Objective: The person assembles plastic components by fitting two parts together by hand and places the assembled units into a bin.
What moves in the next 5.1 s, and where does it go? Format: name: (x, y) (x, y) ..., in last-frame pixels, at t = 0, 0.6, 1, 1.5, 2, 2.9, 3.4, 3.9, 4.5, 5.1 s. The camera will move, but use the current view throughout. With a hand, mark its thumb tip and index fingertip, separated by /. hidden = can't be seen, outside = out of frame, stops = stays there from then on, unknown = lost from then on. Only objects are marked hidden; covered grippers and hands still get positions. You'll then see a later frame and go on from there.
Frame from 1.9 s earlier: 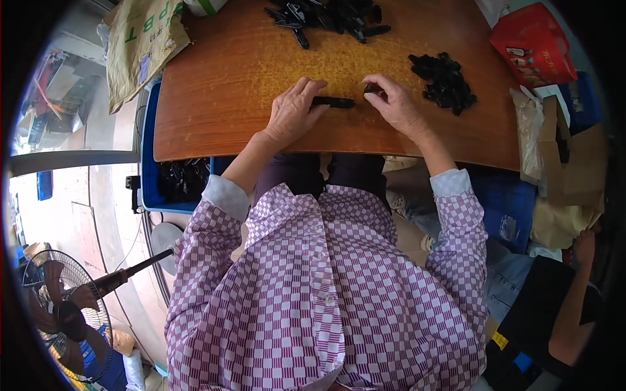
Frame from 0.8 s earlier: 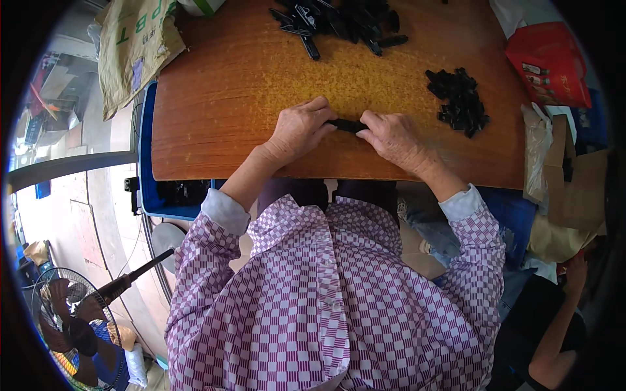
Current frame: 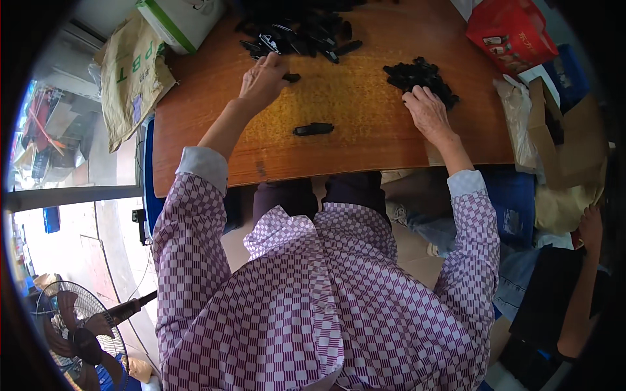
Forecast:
long black plastic housing: (286, 76) (300, 106) (306, 109) (300, 107) (236, 131) stops
long black plastic housing: hidden (260, 61) (260, 61) (260, 61) (261, 62) (315, 99) (318, 102) (319, 103) (327, 107) (228, 116)
small black plastic insert: hidden (353, 106) (331, 108) hidden hidden hidden hidden hidden hidden hidden
small black plastic insert: hidden hidden hidden hidden hidden (382, 100) (366, 100) (339, 103) hidden hidden
left hand: (283, 80)/(286, 69) (293, 113)/(289, 103) (302, 118)/(299, 109) (299, 116)/(297, 108) (254, 69)/(255, 57) (305, 103)/(303, 92) (310, 108)/(309, 98) (313, 108)/(311, 100) (338, 128)/(335, 110) (354, 292)/(369, 294)
right hand: (407, 103)/(406, 96) (350, 111)/(353, 106) (330, 113)/(333, 103) (314, 115)/(317, 106) (428, 114)/(421, 107) (376, 101)/(379, 90) (360, 106)/(368, 98) (333, 111)/(339, 101) (364, 76)/(369, 65) (367, 82)/(369, 73)

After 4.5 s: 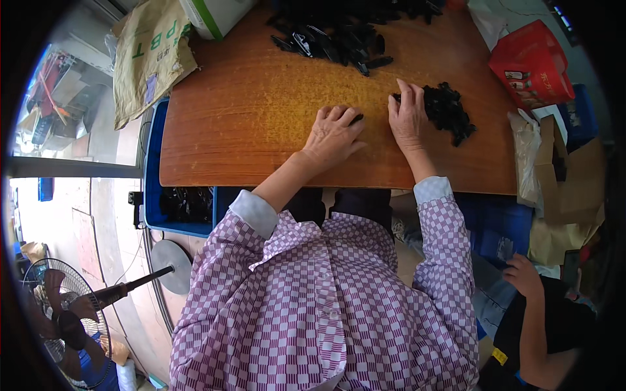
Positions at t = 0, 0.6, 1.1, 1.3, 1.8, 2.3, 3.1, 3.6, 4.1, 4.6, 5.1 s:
long black plastic housing: (353, 119) (252, 107) stops
long black plastic housing: hidden hidden hidden hidden hidden hidden (304, 73) (356, 119) (339, 113) (344, 103) (312, 93)
small black plastic insert: (397, 98) (398, 99) (400, 99) (398, 96) (394, 98) (390, 101) (393, 118) (383, 124) (363, 129) hidden hidden
left hand: (359, 141)/(358, 122) (403, 312)/(424, 314) (361, 262)/(378, 268) (376, 182)/(345, 126) unknown
right hand: (391, 93)/(398, 83) (393, 100)/(397, 91) (399, 100)/(399, 94) (395, 101)/(397, 96) (393, 105)/(397, 100) (386, 104)/(391, 100) (390, 121)/(396, 115) (379, 128)/(384, 120) (363, 134)/(370, 127) (350, 141)/(359, 133) (426, 119)/(422, 112)

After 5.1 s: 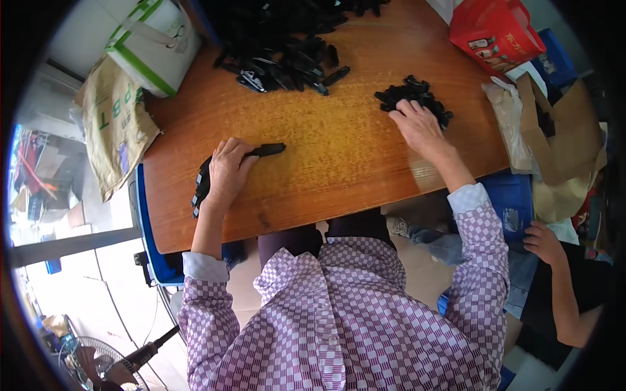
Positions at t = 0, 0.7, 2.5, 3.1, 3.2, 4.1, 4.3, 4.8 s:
long black plastic housing: (265, 151) (213, 164) stops
long black plastic housing: hidden hidden (296, 151) (250, 146) stops
small black plastic insert: hidden hidden hidden hidden hidden (366, 151) (337, 143) hidden
left hand: (253, 159)/(251, 150) (276, 95)/(286, 83) (294, 158)/(293, 150) (240, 146)/(238, 133) (256, 135)/(254, 120) (294, 156)/(291, 139) (295, 158)/(292, 144) (295, 161)/(293, 152)
right hand: (399, 123)/(393, 116) (368, 141)/(371, 137) (308, 157)/(313, 146) (412, 126)/(416, 118) (413, 129)/(415, 121) (363, 156)/(367, 147) (339, 151)/(343, 141) (318, 157)/(320, 148)

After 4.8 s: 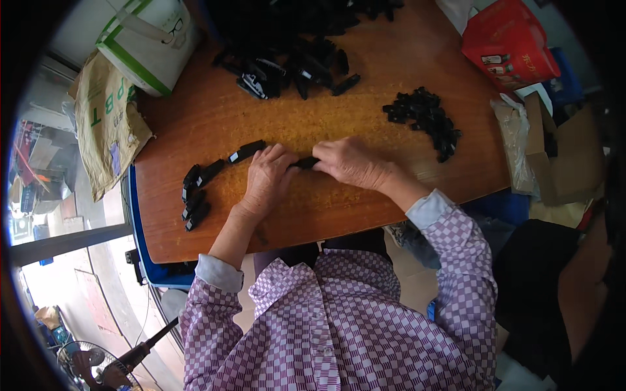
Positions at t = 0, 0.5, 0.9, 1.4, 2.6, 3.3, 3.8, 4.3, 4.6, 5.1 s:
long black plastic housing: (304, 163) (279, 152) (266, 168) (250, 173) hidden hidden hidden hidden hidden hidden
left hand: (296, 171)/(294, 161) (267, 170)/(262, 160) (263, 172)/(253, 150) (253, 183)/(244, 163) (234, 178)/(212, 154) (146, 198)/(138, 189) (158, 182)/(153, 172) (244, 101)/(250, 75) (255, 102)/(255, 80) (280, 152)/(270, 139)
right hand: (320, 168)/(323, 159) (317, 144)/(324, 137) (319, 145)/(326, 142) (321, 138)/(325, 138) (337, 134)/(340, 137) (320, 145)/(324, 144) (323, 144)/(327, 143) (331, 141)/(333, 140) (356, 135)/(357, 130) (393, 114)/(392, 105)

